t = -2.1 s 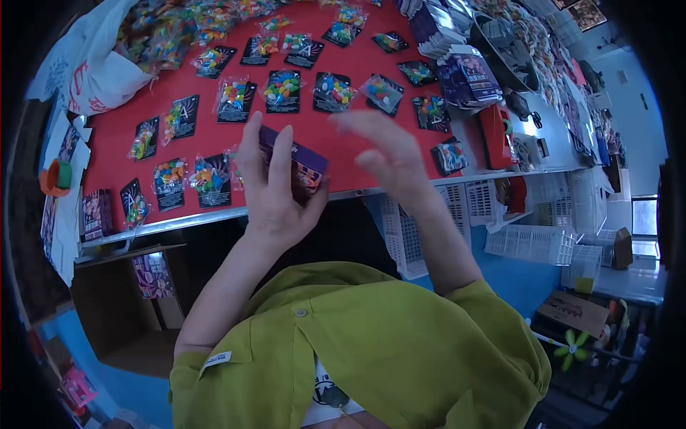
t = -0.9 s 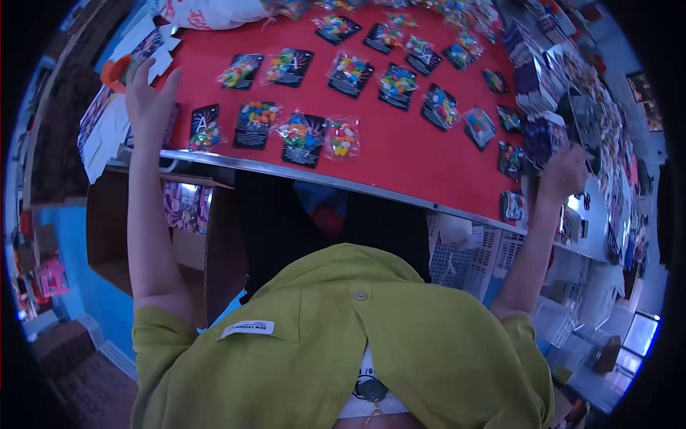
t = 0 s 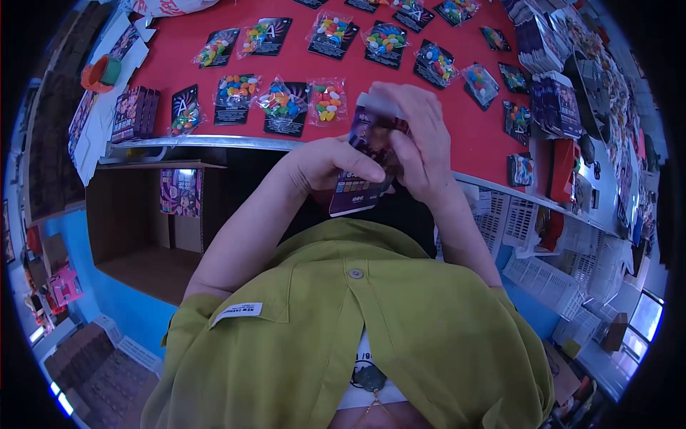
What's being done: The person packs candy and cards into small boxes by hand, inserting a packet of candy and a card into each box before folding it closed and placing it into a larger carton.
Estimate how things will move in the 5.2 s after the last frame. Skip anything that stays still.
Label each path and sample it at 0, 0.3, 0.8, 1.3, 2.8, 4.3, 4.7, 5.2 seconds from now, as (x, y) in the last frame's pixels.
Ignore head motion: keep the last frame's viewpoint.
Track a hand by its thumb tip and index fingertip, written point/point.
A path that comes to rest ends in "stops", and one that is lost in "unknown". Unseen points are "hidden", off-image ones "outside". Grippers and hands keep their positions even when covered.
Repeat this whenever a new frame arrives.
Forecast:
small purple printed box: (367, 156) (371, 161) (383, 146) (392, 147) (415, 141) (398, 146) (410, 137) (402, 137)
candy packet with black card: (520, 171) (520, 171) (520, 171) (520, 171) (520, 171) (520, 171) (517, 166) (536, 153)
left hand: (378, 174)/(405, 148) (388, 180)/(402, 144) (396, 146)/(395, 117) (387, 117)/(382, 100) (407, 131)/(426, 114) (370, 97)/(413, 120) (409, 129)/(428, 111) (407, 136)/(421, 113)
right hand: (389, 135)/(387, 88) (389, 129)/(386, 96) (426, 113)/(437, 102) (438, 131)/(431, 119) (435, 143)/(440, 123) (422, 183)/(433, 161) (511, 168)/(531, 158) (526, 171)/(530, 153)

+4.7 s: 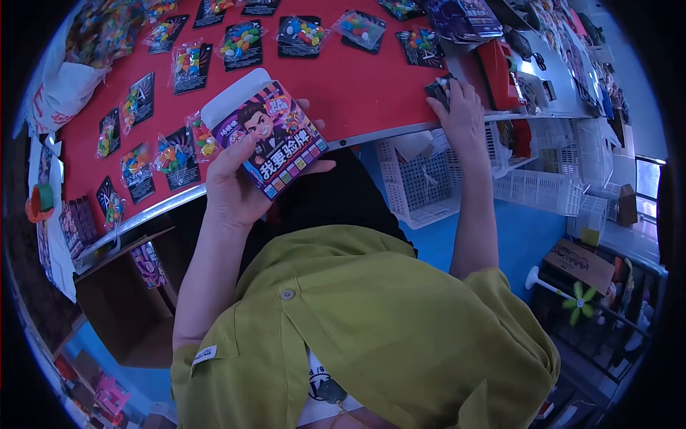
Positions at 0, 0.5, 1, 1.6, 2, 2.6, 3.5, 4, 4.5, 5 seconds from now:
small purple printed box: (268, 137) (265, 138) (298, 135) (296, 121) (285, 115) (294, 121) (299, 127) (266, 113) (128, 184) (85, 220)
candy packet with black card: (442, 93) (456, 70) (434, 69) hidden hidden hidden hidden hidden hidden hidden
left hand: (250, 136)/(286, 95) (256, 142)/(281, 101) (302, 157)/(314, 112) (303, 165)/(311, 105) (266, 127)/(260, 93) (250, 121)/(265, 98) (273, 144)/(271, 133) (293, 145)/(228, 96) (76, 190)/(45, 180) (78, 217)/(67, 193)
right hand: (435, 99)/(453, 79) (453, 94)/(448, 73) (448, 85)/(450, 51) (298, 132)/(268, 106) (280, 126)/(265, 109) (320, 102)/(304, 81) (309, 132)/(300, 117) (272, 124)/(262, 110) (295, 84)/(279, 62) (396, 61)/(395, 45)

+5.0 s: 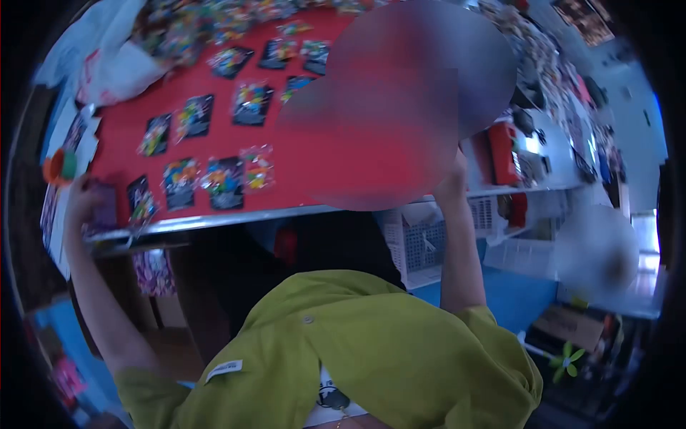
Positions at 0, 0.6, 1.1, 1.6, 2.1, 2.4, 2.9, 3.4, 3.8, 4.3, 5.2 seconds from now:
small purple printed box: hidden hidden (494, 100) (328, 173) (349, 184) (357, 191) (350, 205) (346, 187) (344, 199) (344, 211) (354, 168)
left hand: (100, 201)/(93, 172) (95, 190)/(86, 174) (286, 129)/(273, 81) (339, 161)/(362, 144) (363, 165)/(381, 145) (375, 183)/(393, 160) (366, 207)/(369, 185) (333, 157)/(316, 143) (331, 162)/(330, 158) (332, 171)/(333, 158) (334, 159)/(349, 141)
right hand: (427, 144)/(429, 130) (484, 109)/(485, 107) (485, 109)/(489, 105) (527, 159)/(531, 150) (526, 168)/(529, 164) (528, 139)/(532, 130) (344, 181)/(350, 166) (371, 167)/(373, 155) (369, 169)/(361, 164) (365, 217)/(355, 199) (379, 170)/(377, 151)

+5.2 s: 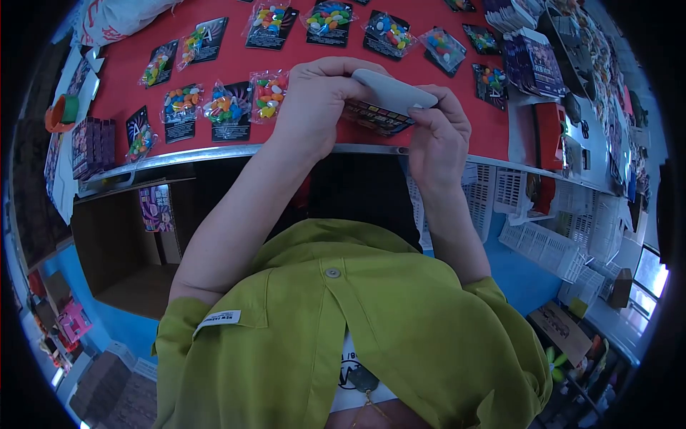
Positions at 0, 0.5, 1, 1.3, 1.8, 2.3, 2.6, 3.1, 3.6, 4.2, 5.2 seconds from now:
small purple printed box: (386, 105) (384, 111) (384, 110) (385, 109) (396, 91) (353, 66) (348, 68) (342, 93) (364, 120) (378, 95) (390, 123)
candy packet with black card: (387, 34) (387, 34) (387, 34) (387, 34) (387, 34) (387, 34) (382, 40) (398, 28) (395, 49) (392, 61) hidden
left hand: (362, 89)/(383, 69) (366, 116)/(376, 94) (372, 106)/(372, 96) (364, 113)/(369, 100) (350, 98)/(338, 85) (364, 59)/(369, 50) (360, 66)/(367, 55) (345, 96)/(353, 81) (367, 142)/(381, 113) (376, 146)/(391, 93) (368, 108)/(393, 106)
right hand: (417, 111)/(417, 88) (404, 125)/(406, 106) (410, 116)/(408, 101) (412, 118)/(410, 102) (424, 115)/(431, 96) (394, 27)/(407, 9) (386, 41)/(400, 16) (411, 29)/(416, 16) (414, 49)/(419, 26) (405, 72)/(396, 52) (400, 128)/(393, 115)

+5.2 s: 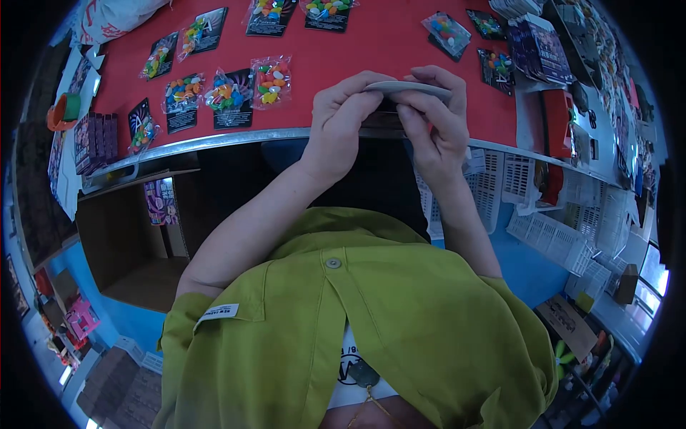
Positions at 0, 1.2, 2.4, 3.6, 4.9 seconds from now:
small purple printed box: (394, 104) (401, 115) (105, 135) hidden (110, 138)
small purple printed box: (544, 49) (544, 49) (544, 49) (544, 46) (350, 93)
left hand: (371, 89)/(396, 86) (381, 118)/(385, 106) (98, 136)/(86, 119) (119, 59)/(104, 39) (336, 82)/(288, 36)
right hand: (405, 109)/(397, 95) (424, 122)/(425, 109) (390, 91)/(381, 80) (545, 41)/(546, 42) (402, 71)/(394, 69)

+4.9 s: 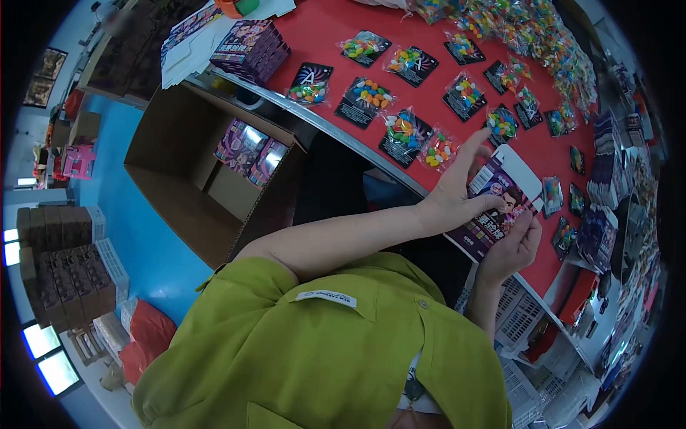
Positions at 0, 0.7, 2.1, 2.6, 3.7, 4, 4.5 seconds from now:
small purple printed box: (494, 208) (472, 240) (518, 227) stops
left hand: (498, 199)/(490, 145) (489, 198)/(497, 178) (515, 207)/(527, 210) (507, 231)/(517, 221) (508, 218)/(518, 220) (514, 210)/(529, 212) (504, 221)/(518, 217)
right hand: (526, 216)/(521, 209) (501, 247)/(510, 232) (525, 239)/(532, 217) (513, 244)/(521, 235) (515, 241)/(526, 228) stops

